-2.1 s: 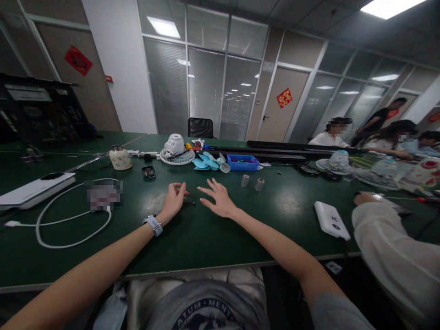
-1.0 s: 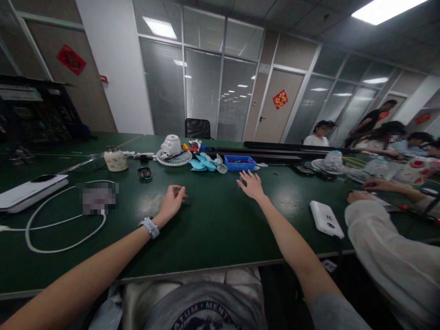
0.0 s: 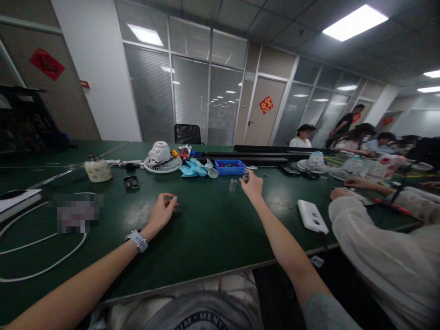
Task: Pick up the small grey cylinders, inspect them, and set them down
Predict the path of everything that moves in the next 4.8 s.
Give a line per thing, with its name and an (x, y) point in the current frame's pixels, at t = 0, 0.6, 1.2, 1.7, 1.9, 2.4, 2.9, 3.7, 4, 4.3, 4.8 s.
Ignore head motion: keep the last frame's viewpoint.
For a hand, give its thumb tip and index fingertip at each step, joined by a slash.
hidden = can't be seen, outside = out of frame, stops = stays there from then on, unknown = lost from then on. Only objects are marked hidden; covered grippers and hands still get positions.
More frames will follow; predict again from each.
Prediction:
small grey metal cylinder: (246, 178) (199, 206) (193, 206) (193, 205) (211, 190) (249, 185) (246, 188) stops
left hand: (178, 197)/(174, 197) (193, 205)/(188, 194) (185, 199)/(176, 192) (183, 211)/(178, 203) (183, 209)/(179, 202) (180, 203)/(178, 201) (168, 198)/(173, 199) (170, 200)/(174, 200) (171, 200)/(174, 200) (167, 198)/(165, 194) (169, 198)/(167, 195)
right hand: (241, 179)/(245, 170) (190, 212)/(193, 187) (185, 215)/(192, 191) (187, 216)/(189, 203) (204, 196)/(207, 186) (243, 186)/(247, 182) (218, 186)/(215, 177) (183, 218)/(180, 209) (184, 216)/(181, 211) (179, 218)/(178, 210) (245, 175)/(244, 177)

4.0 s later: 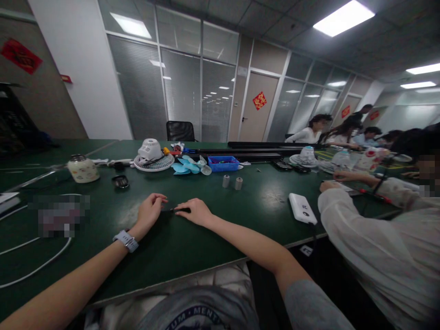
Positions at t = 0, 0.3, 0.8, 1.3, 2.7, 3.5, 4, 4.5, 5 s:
small grey metal cylinder: (225, 182) (225, 182) (225, 182) (225, 182) (201, 198) (190, 207) (192, 208) (188, 206) (202, 195)
left hand: (161, 199)/(165, 198) (157, 197)/(155, 193) (159, 197)/(157, 194) (160, 198)/(158, 194) (166, 202)/(167, 199) (186, 205)/(187, 199) (188, 202)/(190, 200) (179, 212)/(180, 212) (164, 194)/(168, 198)
right hand: (176, 214)/(173, 209) (170, 216)/(169, 209) (237, 171)/(236, 172) (240, 176)/(239, 177) (198, 196)/(202, 192) (185, 210)/(192, 200) (184, 211)/(188, 205) (183, 212)/(188, 207) (198, 198)/(200, 192)

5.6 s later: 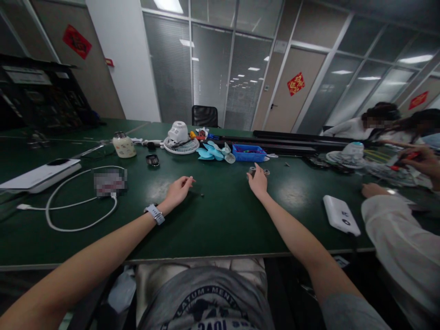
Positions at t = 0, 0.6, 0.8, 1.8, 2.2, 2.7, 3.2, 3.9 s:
small grey metal cylinder: (266, 173) (266, 173) (266, 173) (264, 174) (239, 169) (209, 190) (206, 189) (267, 169)
left hand: (192, 178)/(194, 182) (192, 178)/(193, 182) (193, 178)/(193, 183) (194, 180)/(195, 183) (198, 182)/(196, 182) (208, 185)/(204, 172) (199, 185)/(195, 175) (188, 181)/(191, 179)
right hand: (248, 172)/(254, 163) (218, 184)/(214, 183) (247, 168)/(244, 164) (261, 174)/(265, 169) (233, 170)/(240, 155) (202, 195)/(206, 175) (201, 196)/(205, 176) (262, 169)/(268, 163)

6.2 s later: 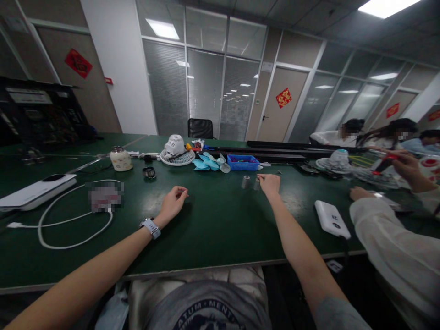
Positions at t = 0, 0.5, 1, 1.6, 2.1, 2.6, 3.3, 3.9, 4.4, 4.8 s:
small grey metal cylinder: (245, 182) (245, 181) (217, 189) (204, 196) (202, 198) (204, 198) (246, 181) stops
left hand: (188, 191)/(186, 191) (188, 192)/(187, 192) (193, 192)/(190, 190) (205, 193)/(202, 186) (192, 199)/(187, 191) (190, 191)/(186, 190) (188, 191)/(186, 191) (181, 188)/(179, 188) stops
right hand: (260, 177)/(258, 176) (243, 180)/(248, 177) (215, 186)/(219, 183) (200, 201)/(202, 194) (199, 204)/(202, 195) (202, 197)/(203, 186) (245, 177)/(252, 168) (186, 220)/(184, 207) (233, 177)/(236, 168) (240, 178)/(244, 172)

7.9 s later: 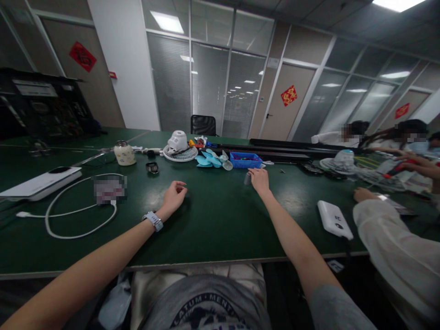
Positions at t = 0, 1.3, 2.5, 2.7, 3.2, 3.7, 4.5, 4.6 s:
small grey metal cylinder: hidden (233, 177) (206, 193) (207, 193) (223, 178) (261, 177) (259, 181) (259, 181)
left hand: (187, 189)/(185, 185) (192, 188)/(190, 186) (201, 187)/(200, 186) (193, 195)/(191, 193) (192, 197)/(191, 195) (193, 198)/(192, 195) (196, 200)/(194, 195) (195, 195)/(193, 191)
right hand: (251, 172)/(248, 170) (227, 182)/(234, 166) (201, 200)/(203, 190) (202, 200)/(203, 190) (218, 180)/(220, 174) (256, 178)/(260, 176) (209, 195)/(209, 187) (202, 199)/(202, 191)

